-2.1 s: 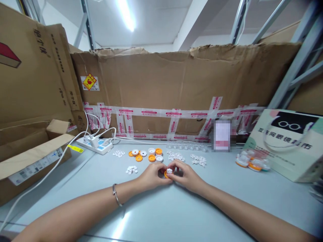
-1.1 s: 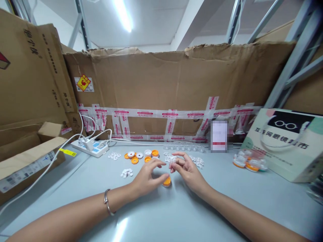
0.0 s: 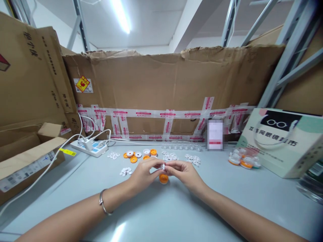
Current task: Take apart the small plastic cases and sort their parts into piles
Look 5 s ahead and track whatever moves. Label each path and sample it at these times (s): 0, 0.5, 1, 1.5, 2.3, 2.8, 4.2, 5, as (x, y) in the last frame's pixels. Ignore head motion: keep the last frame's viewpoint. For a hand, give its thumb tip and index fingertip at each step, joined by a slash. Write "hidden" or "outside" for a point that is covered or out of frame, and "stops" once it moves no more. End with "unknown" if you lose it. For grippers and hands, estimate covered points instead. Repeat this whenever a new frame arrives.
left hand: (163, 170)/(167, 165) (163, 171)/(168, 169) (163, 173)/(169, 171) (163, 168)/(165, 163) (165, 168)/(167, 165) (164, 169)/(166, 167) (160, 165)/(163, 166) (163, 171)/(167, 169)
right hand: (166, 168)/(163, 167) (165, 168)/(159, 170) (166, 169)/(159, 172) (166, 164)/(166, 169) (165, 165)/(169, 167) (165, 167)/(170, 169) (164, 166)/(163, 169) (165, 168)/(159, 169)

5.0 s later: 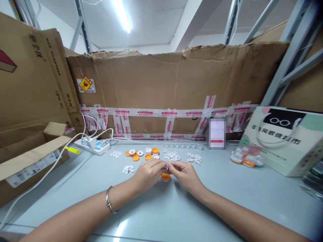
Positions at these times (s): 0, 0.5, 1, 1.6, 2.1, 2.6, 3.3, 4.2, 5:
orange round cap: (166, 177) (166, 177) (166, 177) (166, 177) (166, 177) (166, 177) (165, 175) (169, 168) (149, 157)
left hand: (165, 168)/(168, 167) (165, 167)/(168, 166) (164, 165)/(164, 161) (164, 167)/(165, 164) (164, 168)/(166, 164) (165, 169)/(167, 161) (167, 181)/(164, 168) (168, 184)/(164, 174) (147, 153)/(149, 155)
right hand: (166, 165)/(160, 166) (166, 164)/(165, 167) (170, 158)/(172, 162) (179, 155)/(179, 156) (177, 150)/(177, 155) (175, 155)/(175, 154) (193, 154)/(195, 153) (168, 172)/(167, 168) (171, 162)/(169, 159)

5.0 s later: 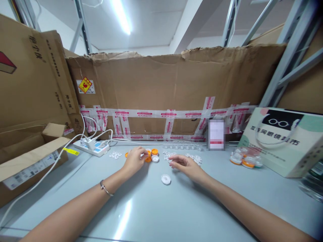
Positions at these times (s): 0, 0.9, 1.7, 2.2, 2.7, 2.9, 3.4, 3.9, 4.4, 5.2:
left hand: (146, 154)/(148, 157) (164, 179)/(165, 178) (162, 182)/(161, 183) (129, 167)/(130, 172) (129, 168)/(128, 172) (144, 165)/(146, 168) (165, 182)/(165, 182) (164, 179)/(165, 180) (165, 181)/(163, 180) (148, 164)/(150, 166)
right hand: (170, 163)/(168, 160) (164, 188)/(165, 177) (163, 191)/(162, 181) (163, 189)/(162, 180) (163, 189)/(162, 180) (163, 189)/(162, 180) (163, 188)/(162, 177) (163, 185)/(162, 181) (164, 185)/(162, 181) (163, 185)/(160, 178)

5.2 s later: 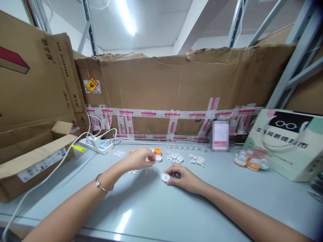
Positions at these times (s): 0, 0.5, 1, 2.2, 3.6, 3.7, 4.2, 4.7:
white round case base: (166, 177) (165, 177) (166, 176) hidden (166, 177) (166, 177) (167, 176) (170, 171)
left hand: (153, 162)/(155, 164) (131, 164)/(131, 168) (162, 173)/(162, 173) (166, 175)/(162, 179) (115, 162)/(116, 165) (116, 163)/(115, 166) (124, 159)/(125, 161) (164, 171)/(167, 170)
right hand: (167, 183)/(164, 176) (168, 182)/(164, 176) (167, 182)/(164, 176) (169, 180)/(166, 177) (168, 182)/(165, 175) (168, 182)/(166, 175) (169, 183)/(168, 174) (170, 174)/(169, 169)

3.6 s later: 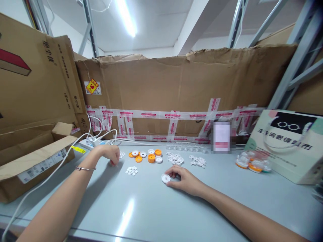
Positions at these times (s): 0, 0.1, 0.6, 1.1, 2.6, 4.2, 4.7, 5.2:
white round case base: (166, 179) (166, 179) (167, 178) (170, 173) (134, 158) stops
white and orange case base: (242, 164) (242, 164) (242, 164) (242, 164) (242, 164) (234, 168) (199, 182) (175, 182)
clear plastic cover: hidden hidden hidden hidden hidden (236, 162) (199, 173) (177, 174)
small white plastic insert: hidden hidden hidden hidden hidden hidden (199, 175) (176, 175)
left hand: (115, 164)/(115, 166) (115, 165)/(115, 167) (124, 160)/(124, 162) (164, 173)/(167, 172) (130, 162)/(132, 162) (109, 153)/(112, 155) (108, 156)/(112, 157) (146, 162)/(145, 158)
right hand: (168, 184)/(165, 177) (168, 184)/(165, 177) (169, 185)/(167, 176) (170, 177)/(169, 171) (176, 160)/(174, 157) (230, 161)/(233, 159) (196, 180)/(197, 176) (172, 183)/(173, 176)

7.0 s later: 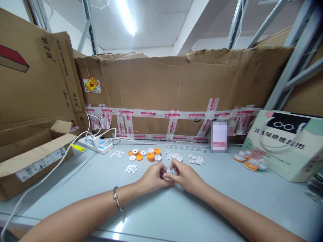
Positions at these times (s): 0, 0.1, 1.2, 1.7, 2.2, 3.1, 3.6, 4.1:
white and orange case base: (168, 177) (167, 177) (167, 177) (167, 177) (167, 177) (169, 182) (169, 184) (169, 184)
clear plastic cover: (169, 171) (168, 170) (205, 151) stops
small white plastic insert: (168, 172) (168, 172) (168, 173) (168, 173) (168, 172) (174, 161) (172, 159) (168, 159)
left hand: (173, 185)/(165, 176) (173, 184)/(165, 176) (172, 186)/(166, 176) (172, 186)/(166, 176) (172, 184)/(166, 177) (171, 190)/(172, 179) (170, 166)/(171, 160) (171, 164)/(169, 162)
right hand: (166, 175)/(169, 170) (167, 174)/(166, 172) (204, 152)/(209, 147) (203, 149)/(210, 145) (167, 176)/(167, 175) (173, 160)/(169, 154) (174, 159)/(172, 155) (171, 162)/(170, 162)

